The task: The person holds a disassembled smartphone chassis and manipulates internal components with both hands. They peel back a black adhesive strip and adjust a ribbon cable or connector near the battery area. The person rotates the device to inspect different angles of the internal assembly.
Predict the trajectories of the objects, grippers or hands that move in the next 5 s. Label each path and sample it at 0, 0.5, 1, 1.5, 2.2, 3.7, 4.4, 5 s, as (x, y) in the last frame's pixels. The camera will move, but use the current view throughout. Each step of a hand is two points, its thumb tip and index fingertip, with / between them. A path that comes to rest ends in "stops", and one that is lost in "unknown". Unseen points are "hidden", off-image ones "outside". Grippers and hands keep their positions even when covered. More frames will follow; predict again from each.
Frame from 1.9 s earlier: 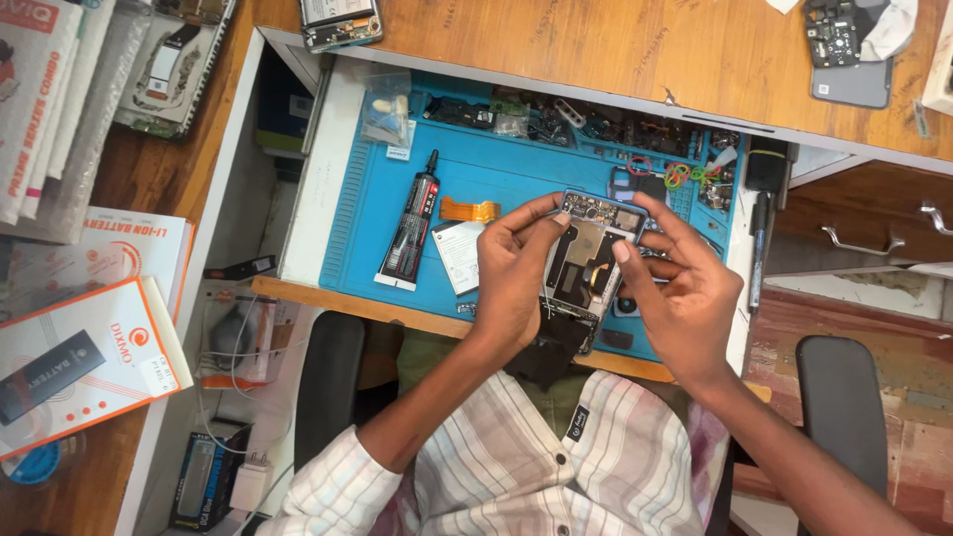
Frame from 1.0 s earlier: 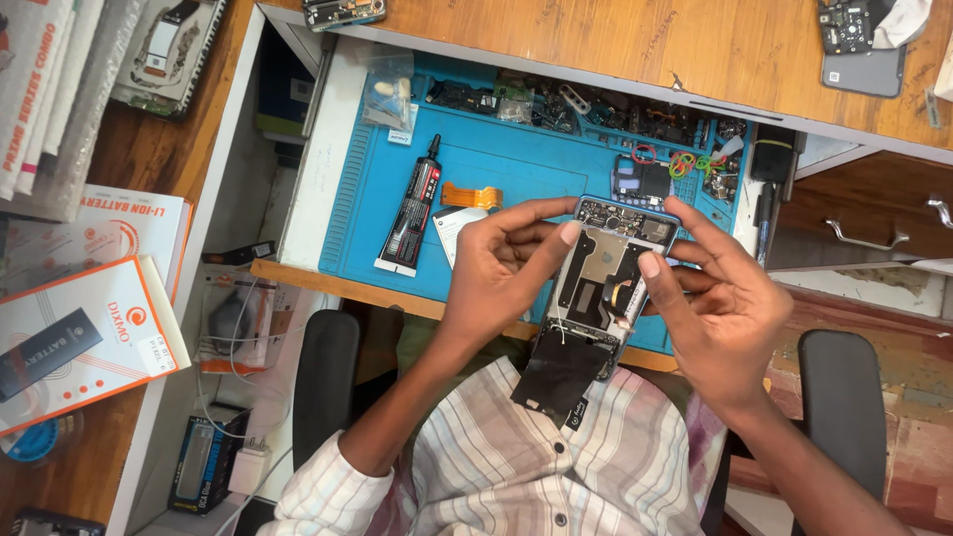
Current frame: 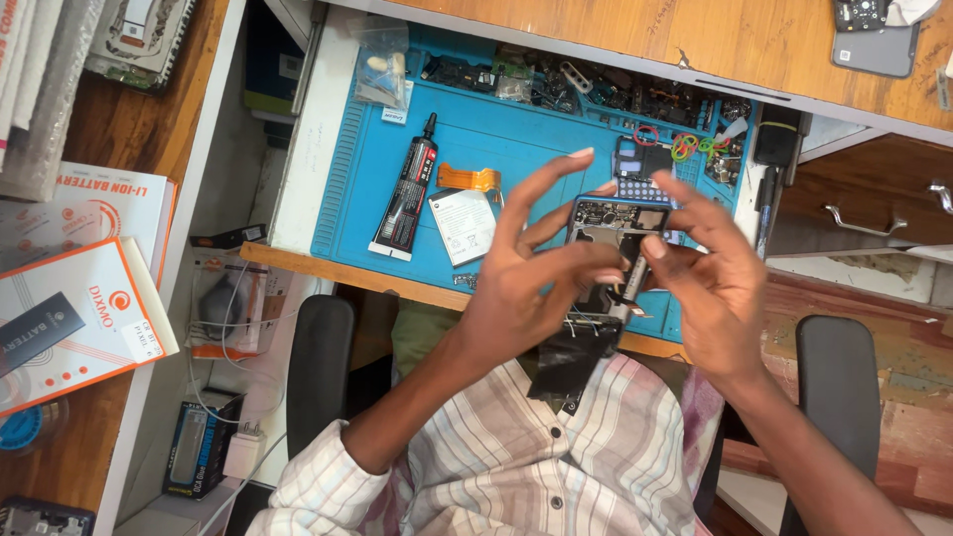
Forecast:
disassembled blue smartphone chassis: (603, 270) (614, 290) (616, 290) (606, 290) (605, 290) (604, 287) (597, 289) (607, 284)
left hand: (608, 264)/(618, 261) (624, 297)/(623, 278) (611, 277)/(590, 261) (588, 246)/(588, 196) (577, 248)/(573, 201) (584, 249)/(581, 208) (574, 250)/(571, 216) (571, 233)/(586, 228)
right hand: (654, 248)/(664, 186) (625, 257)/(628, 222) (623, 265)/(632, 229) (618, 263)/(626, 229) (615, 263)/(622, 226) (614, 260)/(622, 226) (606, 270)/(613, 236) (619, 262)/(628, 230)

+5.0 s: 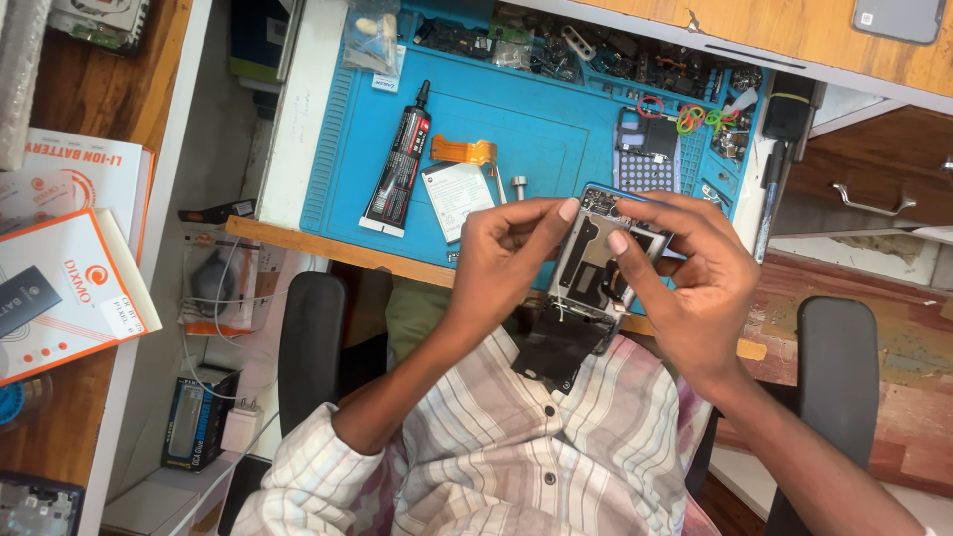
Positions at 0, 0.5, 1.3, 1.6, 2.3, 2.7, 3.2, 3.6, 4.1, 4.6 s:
disassembled blue smartphone chassis: (605, 265) (626, 278) (627, 290) (631, 290) (623, 291) (620, 293) (622, 288) (621, 291) (631, 295) (621, 301)
left hand: (568, 211)/(584, 206) (590, 244)/(604, 227) (605, 261)/(614, 228) (602, 259)/(614, 227) (599, 258)/(609, 226) (598, 266)/(609, 231) (596, 252)/(608, 227) (595, 255)/(607, 230) (596, 260)/(611, 235) (586, 254)/(591, 237)
right hand: (617, 241)/(628, 209) (624, 237)/(652, 215) (622, 251)/(669, 230) (626, 248)/(661, 219) (620, 253)/(649, 213) (620, 257)/(643, 220) (614, 246)/(627, 207) (612, 246)/(627, 208) (610, 250)/(634, 214) (636, 246)/(621, 201)

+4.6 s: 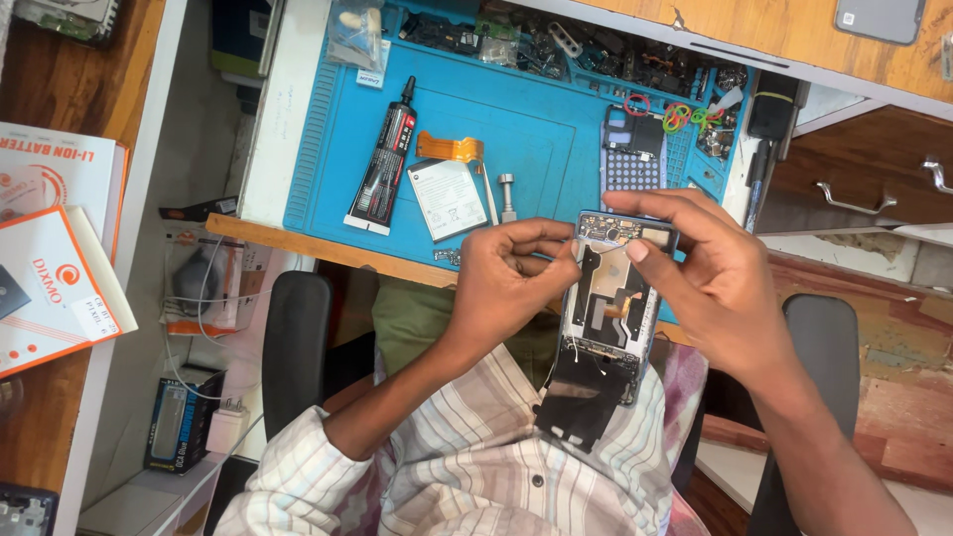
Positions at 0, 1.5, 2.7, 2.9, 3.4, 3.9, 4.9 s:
disassembled blue smartphone chassis: (612, 301) (604, 302) (590, 297) (591, 295) (607, 284) (609, 274) (604, 286)
left hand: (577, 252)/(582, 235) (578, 256)/(584, 220) (578, 263)/(568, 246) (578, 258)/(570, 215) (582, 274)/(582, 211) (582, 246)/(585, 216) (583, 258)/(587, 215)
right hand: (627, 246)/(612, 200) (618, 261)/(632, 212) (601, 267)/(614, 224) (603, 264)/(615, 221) (633, 238)/(649, 196) (618, 247)/(617, 219) (617, 254)/(618, 232)

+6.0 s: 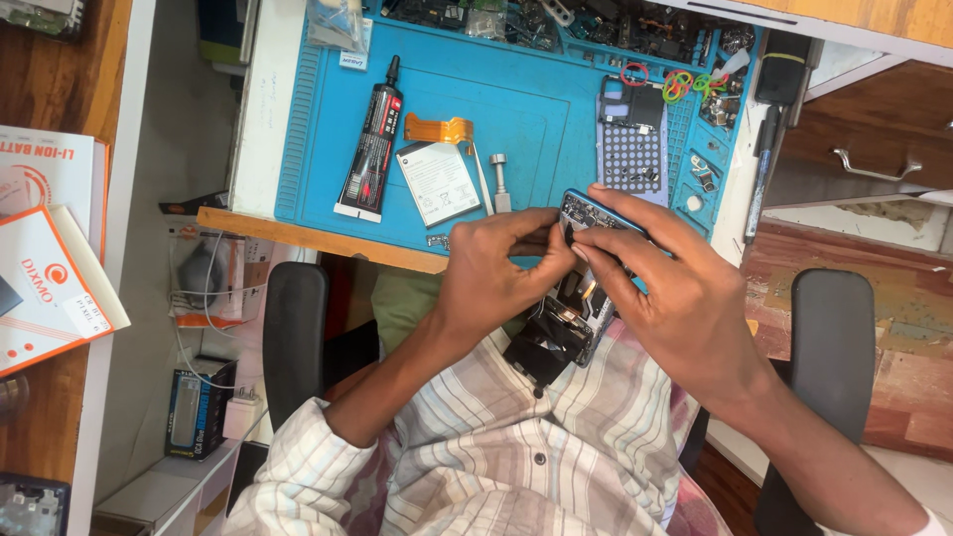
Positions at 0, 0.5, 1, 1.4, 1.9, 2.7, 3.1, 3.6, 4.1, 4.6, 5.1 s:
disassembled blue smartphone chassis: (588, 277) (594, 269) (584, 269) (589, 265) (608, 258) (656, 227) (653, 230) (638, 233) (629, 248) (632, 243) (638, 238)
left hand: (563, 231)/(565, 216) (569, 242)/(572, 196) (567, 235)/(565, 201) (568, 225)/(566, 195) (581, 231)/(588, 177) (566, 256)/(567, 238) (561, 261)/(565, 242) (570, 219)/(562, 195) (609, 192)/(606, 160) (600, 217)/(613, 156) (588, 237)/(588, 187)
right hand: (588, 258)/(589, 229) (600, 245)/(598, 215) (589, 248)/(592, 221) (596, 242)/(601, 214) (627, 229)/(629, 202) (689, 189)/(694, 166) (683, 189)/(689, 165) (661, 202)/(669, 178) (640, 216)/(647, 189) (652, 210)/(660, 185) (670, 212)/(681, 189)

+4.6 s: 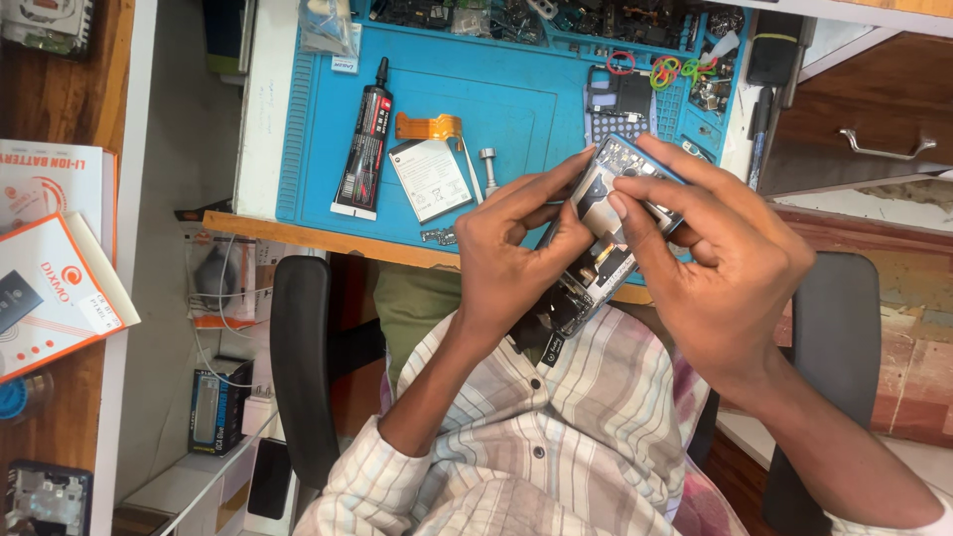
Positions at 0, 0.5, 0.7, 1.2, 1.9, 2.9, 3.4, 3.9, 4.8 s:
disassembled blue smartphone chassis: (608, 229) (613, 224) (625, 219) (605, 231) (599, 244) (604, 265) stops
left hand: (579, 206)/(586, 145) (569, 227)/(567, 178) (560, 242)/(563, 199) (554, 252)/(561, 205) (584, 205)/(574, 185) (591, 223)/(581, 201) (618, 241)/(607, 220) (613, 249)/(601, 216) (605, 252)/(590, 223)
right hand: (622, 195)/(627, 169) (637, 196)/(646, 172) (654, 185)/(663, 160) (630, 200)/(636, 176) (637, 194)/(624, 156) (672, 180)/(635, 142) (668, 187)/(633, 147) (650, 193)/(626, 150) (628, 232)/(622, 156)

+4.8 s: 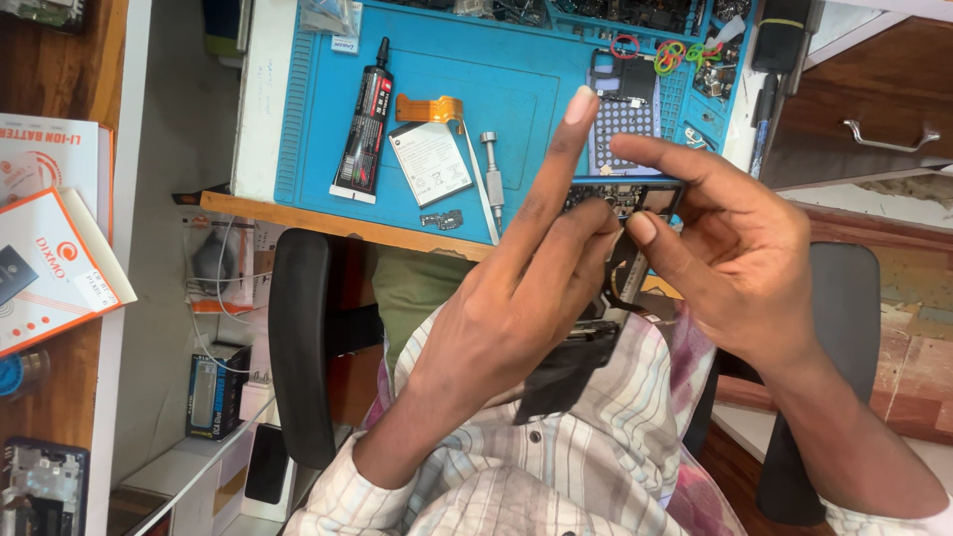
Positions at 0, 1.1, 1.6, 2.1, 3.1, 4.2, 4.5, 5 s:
disassembled blue smartphone chassis: (609, 259) (611, 261) (609, 250) (608, 256) (625, 237) (616, 223) (613, 222) (601, 222)
left hand: (611, 243)/(597, 213) (605, 230)/(581, 209) (581, 223)/(570, 195) (596, 236)/(538, 137) (588, 198)/(586, 163) (578, 187)/(581, 150) (574, 185)/(583, 145) (566, 185)/(573, 149)
right hand: (634, 224)/(630, 146) (646, 216)/(643, 141) (637, 208)/(643, 135) (645, 212)/(649, 135) (651, 217)/(684, 148) (650, 204)/(677, 132) (642, 201)/(669, 131) (632, 204)/(658, 141)

